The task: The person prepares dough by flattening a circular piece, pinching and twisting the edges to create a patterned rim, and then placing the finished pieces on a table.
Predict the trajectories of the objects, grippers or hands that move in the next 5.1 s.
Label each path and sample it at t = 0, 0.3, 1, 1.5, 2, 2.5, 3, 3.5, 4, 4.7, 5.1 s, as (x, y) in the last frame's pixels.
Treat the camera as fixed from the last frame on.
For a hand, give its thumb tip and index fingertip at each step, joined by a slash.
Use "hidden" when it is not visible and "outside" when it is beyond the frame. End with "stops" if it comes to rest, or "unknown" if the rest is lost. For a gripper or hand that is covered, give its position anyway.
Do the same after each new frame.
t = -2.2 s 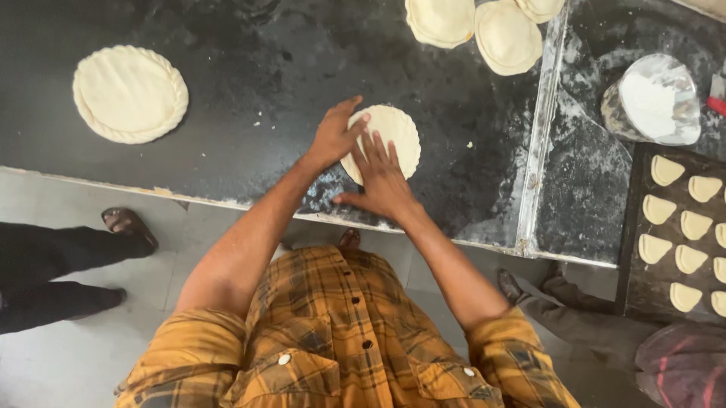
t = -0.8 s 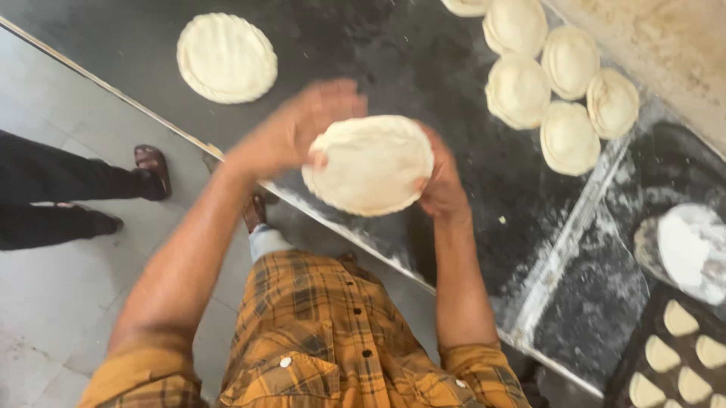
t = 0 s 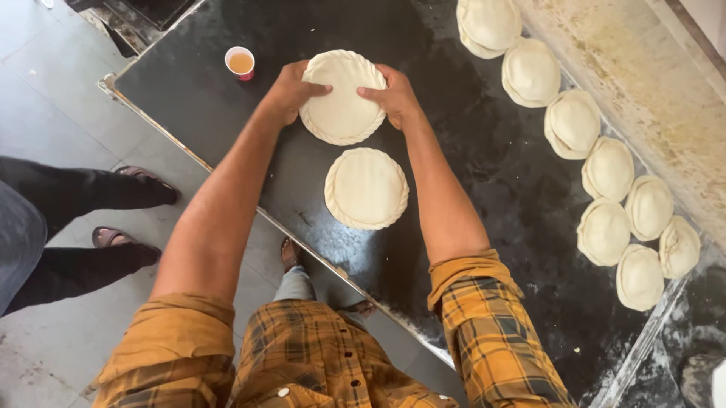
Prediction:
large dough round with crimped rim: (343, 97) (346, 103) (261, 179) stops
small filled dough round: (604, 232) (604, 232) (604, 232) (604, 232) (552, 268) (549, 273) (555, 276) (466, 385) (427, 397) (409, 402) (412, 398)
left hand: (332, 89)/(330, 71) (328, 121)/(297, 96) (417, 224)/(412, 213) (504, 215)/(495, 196) (536, 229)/(523, 213) (529, 230)/(525, 228) (534, 235)/(533, 222) (432, 330)/(433, 313) (411, 376)/(421, 346) outside/(415, 366) outside/(393, 384)
right hand: (357, 91)/(363, 70) (334, 118)/(356, 71) (444, 203)/(464, 184) (557, 294)/(557, 288) (552, 250)/(543, 251) (550, 262)/(549, 260) (559, 261)/(566, 256) (472, 368)/(506, 349) (435, 391)/(454, 379) (423, 390)/(435, 358) outside/(430, 400)

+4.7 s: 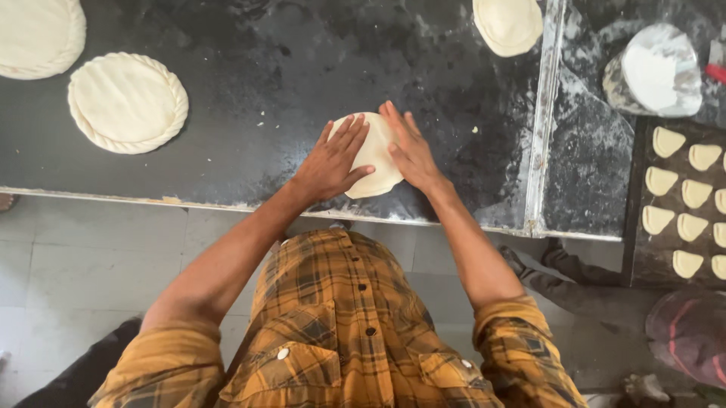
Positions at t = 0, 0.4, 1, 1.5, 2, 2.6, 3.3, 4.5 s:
small filled dough round: (366, 155) (370, 151) (382, 130) (393, 134) (383, 128) (372, 130) (377, 148) (375, 141)
left hand: (371, 175)/(364, 130) (358, 210)/(352, 161) (371, 211)/(373, 168) (376, 209)/(374, 162) (388, 166)/(365, 121) (371, 131)/(357, 101) (409, 129)/(414, 128) (339, 110)/(337, 101)
right hand: (385, 147)/(384, 115) (391, 205)/(399, 154) (378, 205)/(383, 168) (391, 200)/(394, 172) (392, 163)/(408, 116) (409, 123)/(418, 97) (413, 146)/(418, 141) (414, 162)/(423, 151)

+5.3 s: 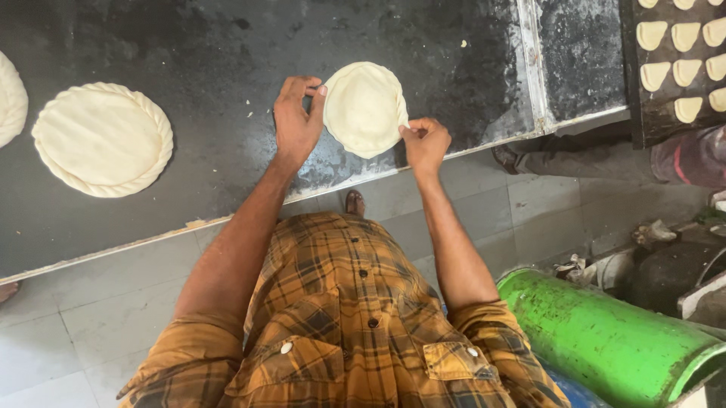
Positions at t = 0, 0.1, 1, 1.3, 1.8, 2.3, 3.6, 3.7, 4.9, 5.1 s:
small filled dough round: (365, 109) (366, 107) (364, 106) (364, 108) (361, 107) (361, 103) (376, 102) (375, 100) (411, 54) (410, 54)
left hand: (321, 89)/(317, 80) (322, 88)/(318, 80) (322, 87)/(320, 85) (324, 89)/(321, 88) (320, 87)/(318, 90) (320, 86)/(318, 88) (379, 81)/(369, 52) (379, 85)/(373, 53) (356, 68)/(349, 66) (358, 65)/(351, 65)
right hand: (404, 126)/(410, 119) (398, 139)/(402, 126) (396, 148)/(399, 131) (394, 135)/(401, 131) (389, 141)/(400, 135) (380, 154)/(384, 137) (383, 101)/(399, 89) (383, 105)/(402, 88) (465, 63)/(453, 40) (460, 48)/(464, 27)

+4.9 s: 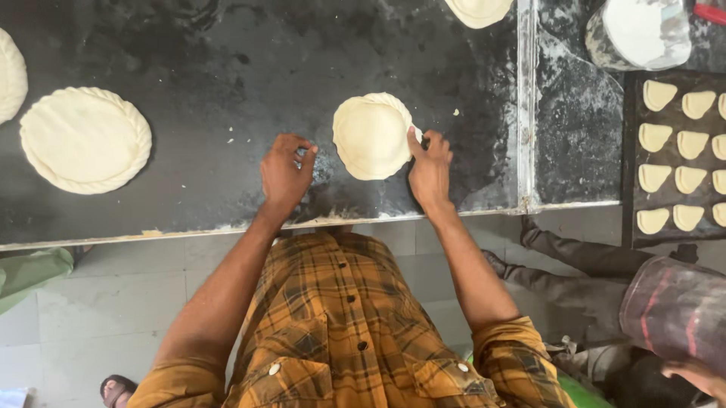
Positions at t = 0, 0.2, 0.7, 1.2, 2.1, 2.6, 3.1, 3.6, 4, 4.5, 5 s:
small filled dough round: (373, 136) (375, 133) (375, 131) (373, 131) (377, 131) (378, 132) (379, 127) (377, 128) (383, 132) (381, 134) (372, 115)
left hand: (315, 149)/(308, 146) (317, 146)/(311, 145) (322, 149)/(315, 148) (323, 148)/(316, 148) (330, 148)/(324, 149) (331, 149)/(326, 149) (334, 149)/(328, 148) (334, 150)/(329, 149) (363, 127)/(352, 102) (384, 129)/(388, 88) (329, 142)/(297, 117)
right hand: (420, 151)/(409, 131) (418, 136)/(422, 119) (420, 151)/(414, 134) (406, 168)/(403, 144) (409, 149)/(418, 143) (411, 161)/(419, 150) (397, 169)/(403, 151) (393, 164)/(397, 156) (423, 163)/(434, 150) (394, 143)/(418, 130) (410, 105)/(412, 89)

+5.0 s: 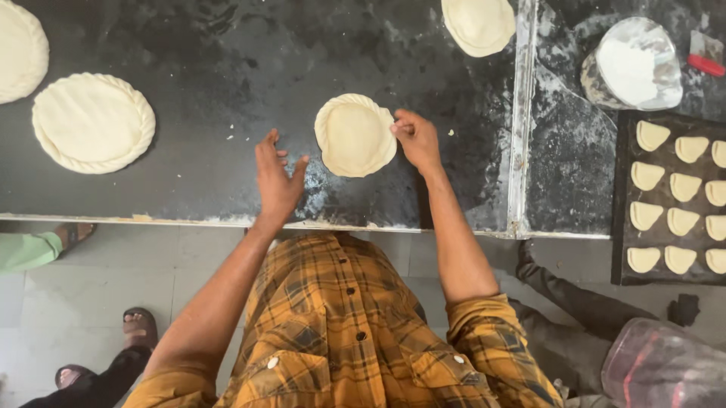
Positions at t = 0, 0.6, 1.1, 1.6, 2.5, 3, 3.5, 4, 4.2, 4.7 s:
left hand: (307, 159)/(275, 132) (313, 155)/(296, 132) (317, 159)/(302, 139) (322, 162)/(308, 142) (318, 163)/(308, 146) (318, 165)/(311, 148) (318, 165)/(312, 151) (315, 166)/(309, 153) (314, 168)/(309, 153) (347, 114)/(328, 80)
right hand: (393, 129)/(396, 114) (392, 130)/(388, 126) (396, 120)/(394, 113) (398, 130)/(400, 119) (392, 156)/(388, 139) (387, 159)/(387, 143) (388, 151)/(396, 146) (377, 158)/(387, 151) (374, 156)/(378, 151) (393, 151)/(405, 138)

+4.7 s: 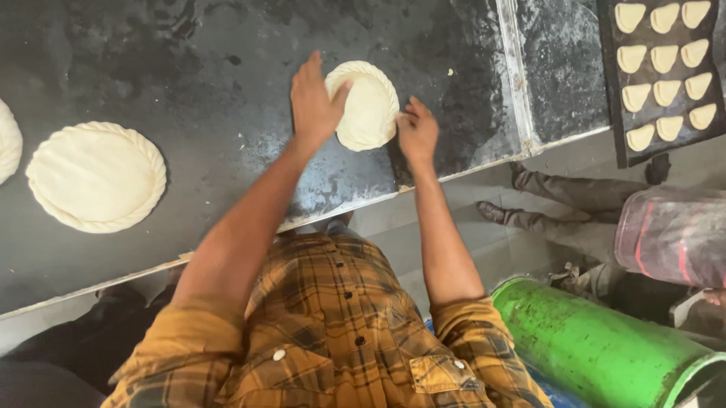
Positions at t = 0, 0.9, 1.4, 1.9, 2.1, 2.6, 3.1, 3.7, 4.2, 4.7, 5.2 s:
small filled dough round: (362, 105) (372, 83) (376, 79) (377, 80) (378, 79) (379, 79) (382, 83) (382, 81) (381, 77) (377, 75) (373, 78)
left hand: (347, 85)/(319, 52) (327, 109)/(297, 87) (336, 106)/(316, 91) (340, 107)/(322, 94) (343, 107)/(325, 93) (347, 110)/(330, 95) (350, 111)/(334, 95) stops
right hand: (402, 112)/(411, 95) (406, 61)/(405, 44) (417, 76)/(407, 63) (413, 65)/(413, 56) (422, 91)/(412, 69) (419, 75)/(419, 66) (418, 82)/(423, 71) (419, 88)/(427, 79) (424, 92)/(423, 84) (406, 107)/(405, 93) (404, 95)/(410, 92)

